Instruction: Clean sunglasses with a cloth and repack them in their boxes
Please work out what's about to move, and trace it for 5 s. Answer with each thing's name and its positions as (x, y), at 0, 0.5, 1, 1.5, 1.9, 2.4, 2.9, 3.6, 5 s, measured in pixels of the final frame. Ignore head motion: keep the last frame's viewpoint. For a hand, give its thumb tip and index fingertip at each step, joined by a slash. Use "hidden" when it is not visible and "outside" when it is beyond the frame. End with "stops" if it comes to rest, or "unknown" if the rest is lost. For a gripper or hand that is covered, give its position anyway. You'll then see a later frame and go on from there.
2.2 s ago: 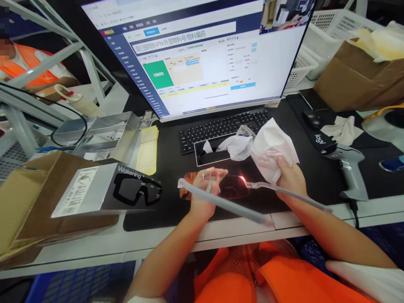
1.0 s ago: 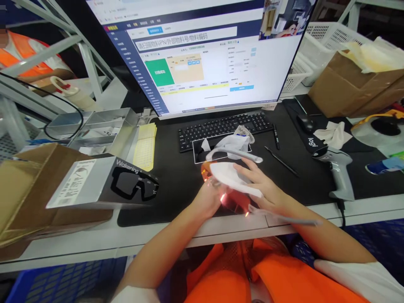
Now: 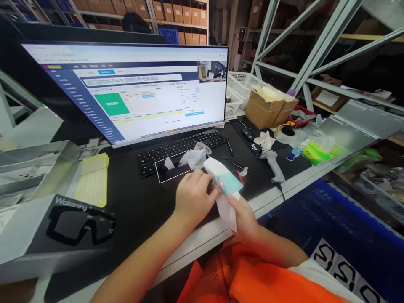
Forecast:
red mirrored sunglasses: (226, 182) (231, 184) (224, 183) (217, 172) (198, 168) (188, 169) (190, 173) (190, 174) (224, 179)
white tissue: (224, 195) (243, 195) (226, 197) (232, 191) (246, 186) (240, 180) (241, 180) (239, 181) (239, 192)
left hand: (215, 181)/(214, 179) (215, 182)/(214, 179) (214, 183)/(212, 182) (206, 176)/(206, 173) (197, 165)/(192, 157) (190, 166)/(187, 158) (192, 169)/(187, 161) (194, 169)/(188, 161) (211, 180)/(211, 177)
right hand: (230, 192)/(220, 187) (253, 179)/(238, 180) (233, 193)/(223, 184) (243, 184)/(232, 181) (253, 182)/(249, 178) (248, 181)/(242, 178) (248, 180)/(238, 175) (247, 181)/(239, 177) (242, 180)/(233, 177)

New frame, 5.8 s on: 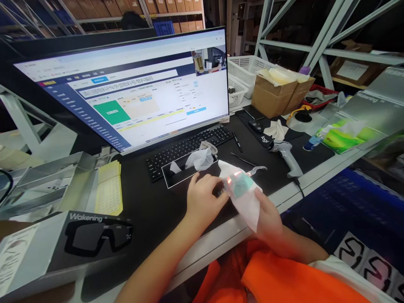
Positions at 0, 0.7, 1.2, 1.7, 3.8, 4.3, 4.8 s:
red mirrored sunglasses: (237, 183) (234, 183) (228, 182) (228, 187) (231, 191) (226, 186) (233, 193)
white tissue: (244, 195) (237, 190) (259, 190) hidden (230, 193) (234, 196) (228, 182)
left hand: (225, 188)/(223, 185) (225, 188)/(222, 185) (212, 182)/(216, 176) (213, 185)/(219, 173) (218, 190)/(221, 186) (213, 187)/(216, 182) (219, 191)/(223, 186)
right hand: (254, 184)/(237, 181) (243, 187)/(229, 181) (268, 177)/(254, 172) unknown

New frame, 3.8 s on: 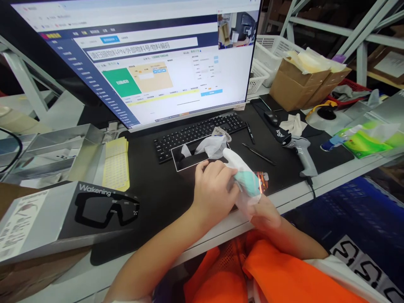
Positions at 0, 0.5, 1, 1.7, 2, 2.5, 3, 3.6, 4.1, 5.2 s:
red mirrored sunglasses: (246, 182) (242, 176) (247, 184) (248, 180) (248, 178) (249, 176) (248, 171) (251, 171) (251, 172) (243, 166)
white tissue: (244, 183) (249, 188) (241, 172) (242, 173) (241, 170) (247, 166) (254, 178) (259, 179) (256, 180) (253, 186)
left hand: (232, 179)/(236, 175) (227, 175)/(230, 171) (233, 180)/(238, 176) (230, 180)/(241, 166) (236, 189)/(243, 166) (240, 182)/(242, 165) (238, 176)/(238, 161) (240, 177)/(241, 160) (241, 178)/(241, 162) (235, 174)/(234, 160)
right hand: (245, 208)/(234, 182) (260, 193)/(243, 171) (235, 206)/(231, 186) (240, 197)/(231, 176) (242, 189)/(230, 180) (243, 188)/(237, 174) (269, 181)/(248, 164) (275, 186)/(255, 165) (264, 184)/(250, 167) (258, 184)/(245, 173)

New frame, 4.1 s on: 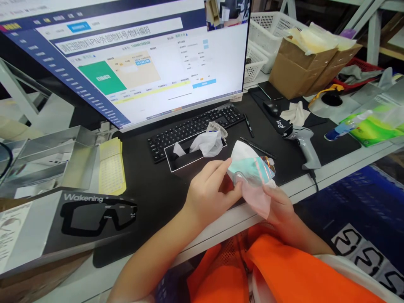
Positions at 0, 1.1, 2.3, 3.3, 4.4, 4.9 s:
red mirrored sunglasses: (247, 171) (239, 165) (247, 170) (242, 170) (195, 148) (210, 172)
white tissue: (254, 179) (251, 186) (259, 188) (254, 191) (266, 177) (271, 173)
left hand: (237, 179)/(236, 162) (230, 173)/(228, 159) (231, 176)/(232, 162) (231, 176)/(231, 160) (190, 148)/(187, 138) (214, 167)/(220, 154)
right hand: (263, 183)/(248, 165) (256, 184)/(242, 172) (271, 183)/(255, 180) (259, 183)/(245, 177) (279, 176)/(264, 172) (282, 175)/(268, 169)

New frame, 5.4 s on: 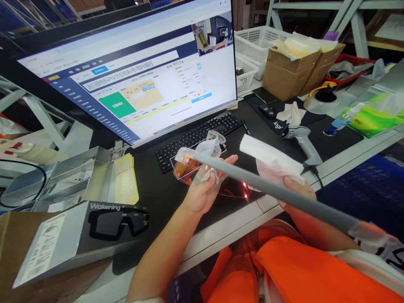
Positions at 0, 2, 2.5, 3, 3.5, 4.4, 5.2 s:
red mirrored sunglasses: (213, 177) (217, 180) (227, 174) (220, 174) (218, 173) (211, 168) (210, 172)
white tissue: (273, 166) (336, 100) stops
off-white cleaning cloth: (291, 114) (293, 114) (239, 138) (224, 164) (226, 166) (228, 160) (227, 166)
left hand: (217, 172)/(224, 162) (196, 179)/(199, 168) (214, 177)/(214, 168) (216, 174)/(218, 170) (218, 175)/(205, 145) (212, 165)/(200, 142) (213, 170)/(202, 146)
right hand: (285, 174)/(275, 167) (284, 84)/(288, 83) (245, 150)/(249, 159) (233, 183)/(238, 190) (234, 182)/(235, 185) (237, 184)/(241, 191) (235, 186)/(239, 192)

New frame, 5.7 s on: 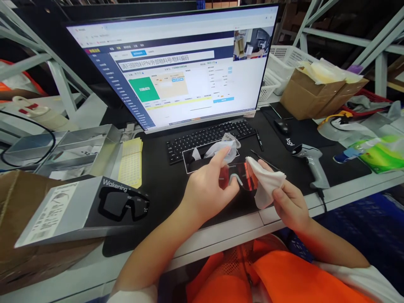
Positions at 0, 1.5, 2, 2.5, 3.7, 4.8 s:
white tissue: (353, 130) (330, 133) hidden hidden (384, 128) (384, 128)
off-white cleaning cloth: (265, 183) (237, 182) (236, 176) (236, 180) (246, 177) (239, 169)
left hand: (229, 176)/(228, 149) (219, 171)/(229, 161) (222, 168)/(229, 158) (219, 169)/(225, 158) (239, 188)/(246, 161) (230, 181)/(227, 152)
right hand: (274, 190)/(255, 182) (329, 121)/(335, 119) (329, 114)/(335, 111) (313, 95)/(314, 97) (250, 196)/(238, 174) (258, 185)/(238, 166)

